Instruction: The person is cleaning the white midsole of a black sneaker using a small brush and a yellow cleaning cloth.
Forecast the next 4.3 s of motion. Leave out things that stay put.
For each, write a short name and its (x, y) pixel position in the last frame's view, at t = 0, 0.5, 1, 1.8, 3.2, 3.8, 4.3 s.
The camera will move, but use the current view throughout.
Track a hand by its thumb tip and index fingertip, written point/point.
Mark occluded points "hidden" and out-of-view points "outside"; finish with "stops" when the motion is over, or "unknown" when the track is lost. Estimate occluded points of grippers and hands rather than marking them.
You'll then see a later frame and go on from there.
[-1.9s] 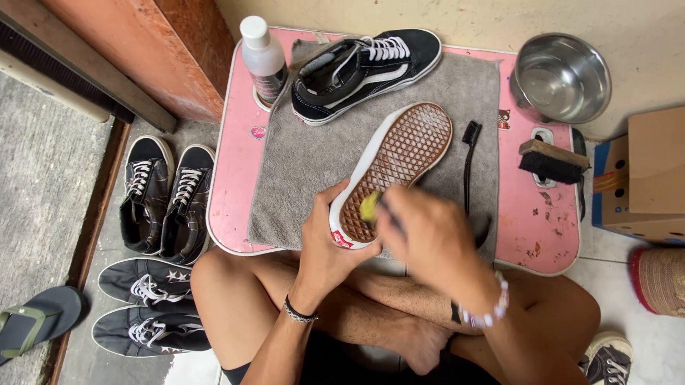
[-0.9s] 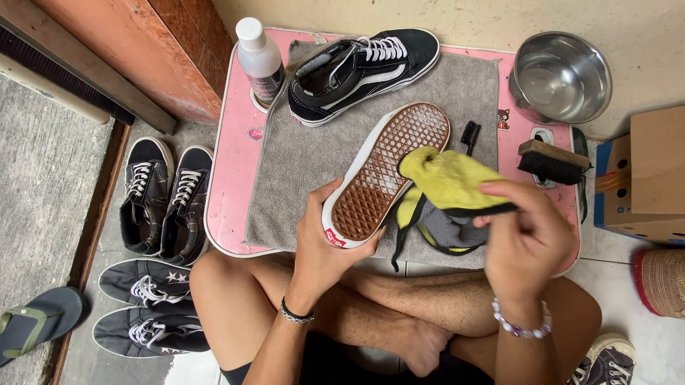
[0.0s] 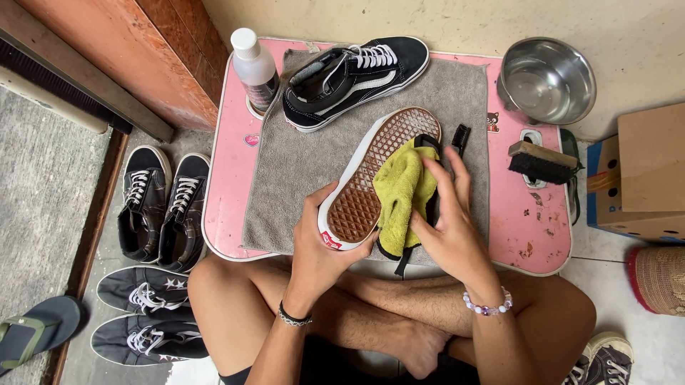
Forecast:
yellow and grey cleaning cloth: (407, 198) (402, 214) (365, 237) (319, 210) (355, 244) (346, 243) (371, 217)
left hand: (376, 236)/(333, 180) (374, 237)/(330, 181) (361, 229)/(330, 187) (364, 242)/(332, 187) (359, 236)/(336, 191) (364, 243)/(334, 190) (370, 248)/(335, 186)
right hand: (406, 209)/(420, 155) (408, 212)/(408, 180) (350, 244)/(384, 197) (321, 206)/(320, 186) (352, 253)/(354, 224) (348, 246)/(335, 220) (371, 225)/(361, 209)

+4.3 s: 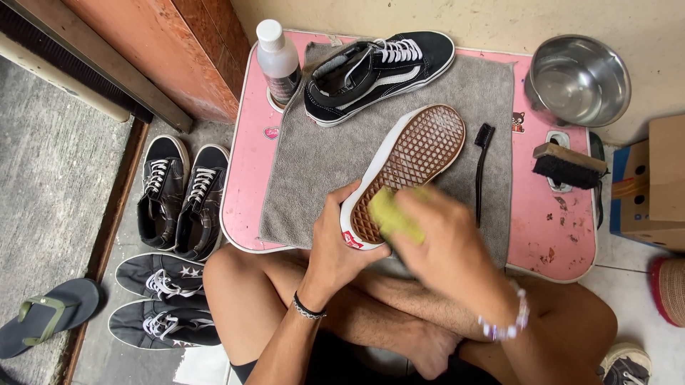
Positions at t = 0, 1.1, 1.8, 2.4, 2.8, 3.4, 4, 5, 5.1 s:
yellow and grey cleaning cloth: (393, 215) (398, 172) (376, 189) (383, 183) (412, 155) (424, 144) (404, 162) (406, 124) (397, 133)
right hand: (392, 223)/(383, 207) (402, 173)/(392, 154) (383, 192)/(366, 176) (394, 185)/(378, 160) (420, 151)/(409, 132) (433, 148)/(420, 132) (413, 161)/(398, 144) (416, 129)/(425, 107) (408, 139)/(412, 123)

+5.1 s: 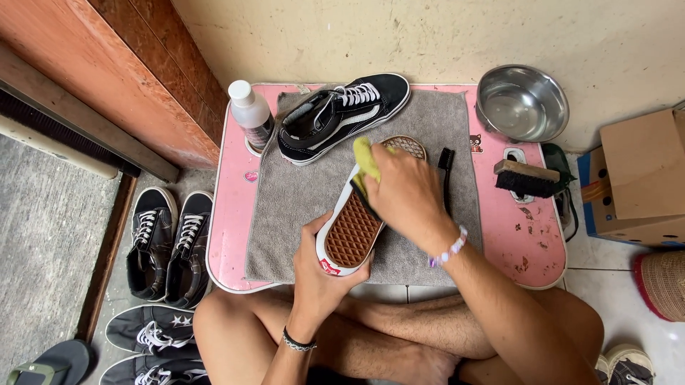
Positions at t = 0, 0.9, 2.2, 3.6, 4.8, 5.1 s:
yellow and grey cleaning cloth: (366, 167) (393, 146) (364, 172) (380, 177) (389, 206) (413, 180)
right hand: (377, 171)/(378, 157) (400, 150)/(406, 137) (373, 174)/(375, 175) (381, 173)/(384, 187) (387, 204)/(396, 201) (415, 174)/(414, 165)

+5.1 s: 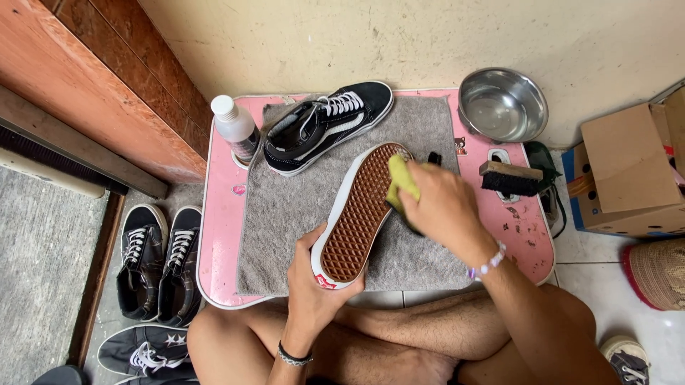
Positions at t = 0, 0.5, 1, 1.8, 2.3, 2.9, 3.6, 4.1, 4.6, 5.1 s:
yellow and grey cleaning cloth: (401, 185) (425, 212) (403, 197) (393, 210) (400, 201) (404, 196) (403, 172) (401, 168) (439, 202) (407, 170)
right hand: (403, 179)/(402, 170) (406, 198)/(424, 179) (402, 164)/(408, 162) (381, 184)/(384, 182) (396, 169)/(399, 167) (404, 166)/(407, 164) (404, 147)/(411, 149) (403, 140)/(409, 136) (430, 168)/(438, 165) (404, 138)/(410, 131)

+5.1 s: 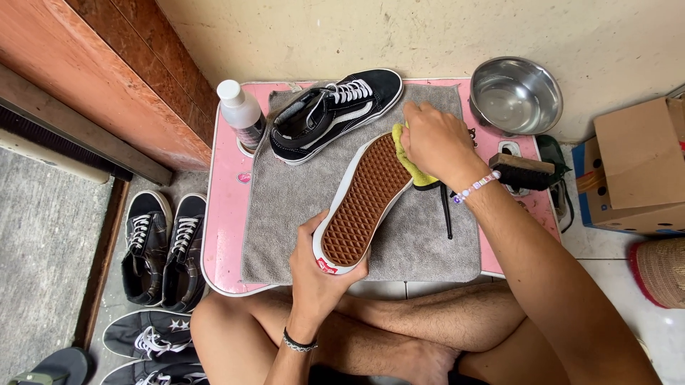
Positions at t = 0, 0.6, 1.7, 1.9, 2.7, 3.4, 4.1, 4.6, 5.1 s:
black sneaker with brown waffle sole: (365, 199) (370, 202) (303, 245) (303, 247) (306, 246) (308, 247) (308, 251) (314, 252) (340, 240)
yellow and grey cleaning cloth: (412, 161) (386, 233) (409, 218) (380, 201) (398, 224) (416, 239) (397, 238) (372, 243) (399, 281)
left hand: (368, 260)/(324, 215) (370, 261)/(328, 213) (270, 306)/(249, 240) (286, 303)/(250, 247) (284, 300)/(255, 247) (285, 300)/(256, 248) (285, 305)/(257, 252) (297, 306)/(261, 261) (316, 298)/(290, 244)
right hand: (410, 128)/(416, 122) (382, 217)/(364, 208) (404, 208)/(397, 191) (372, 192)/(368, 187) (389, 210)/(367, 191) (414, 233)/(380, 193) (394, 234)/(381, 221) (365, 245)/(366, 225) (391, 268)/(394, 244)

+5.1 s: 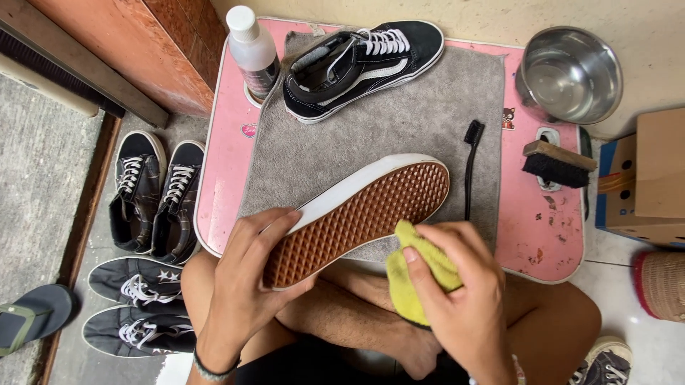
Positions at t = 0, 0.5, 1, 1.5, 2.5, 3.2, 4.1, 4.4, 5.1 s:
black sneaker with brown waffle sole: (355, 217) (371, 208) (374, 211) (379, 215) (377, 219) (379, 218) stops
yellow and grey cleaning cloth: (417, 273) (410, 273) (381, 246) (377, 296) (378, 292) (387, 281) (381, 315) (379, 312) (380, 296)
left hand: (320, 278)/(297, 215) (339, 260)/(323, 199) (344, 273)/(326, 205) (345, 278)/(331, 210) (351, 279)/(329, 216) (351, 282)/(329, 213) (356, 279)/(330, 217) (356, 277)/(330, 218) (350, 274)/(326, 218)
right hand: (410, 257)/(418, 230) (396, 261)/(394, 234) (370, 255)/(367, 236) (379, 265)/(379, 245) (377, 264)/(377, 246) (394, 260)/(393, 243) (374, 270)/(383, 272) (367, 265)/(378, 268) (374, 255)/(388, 255)

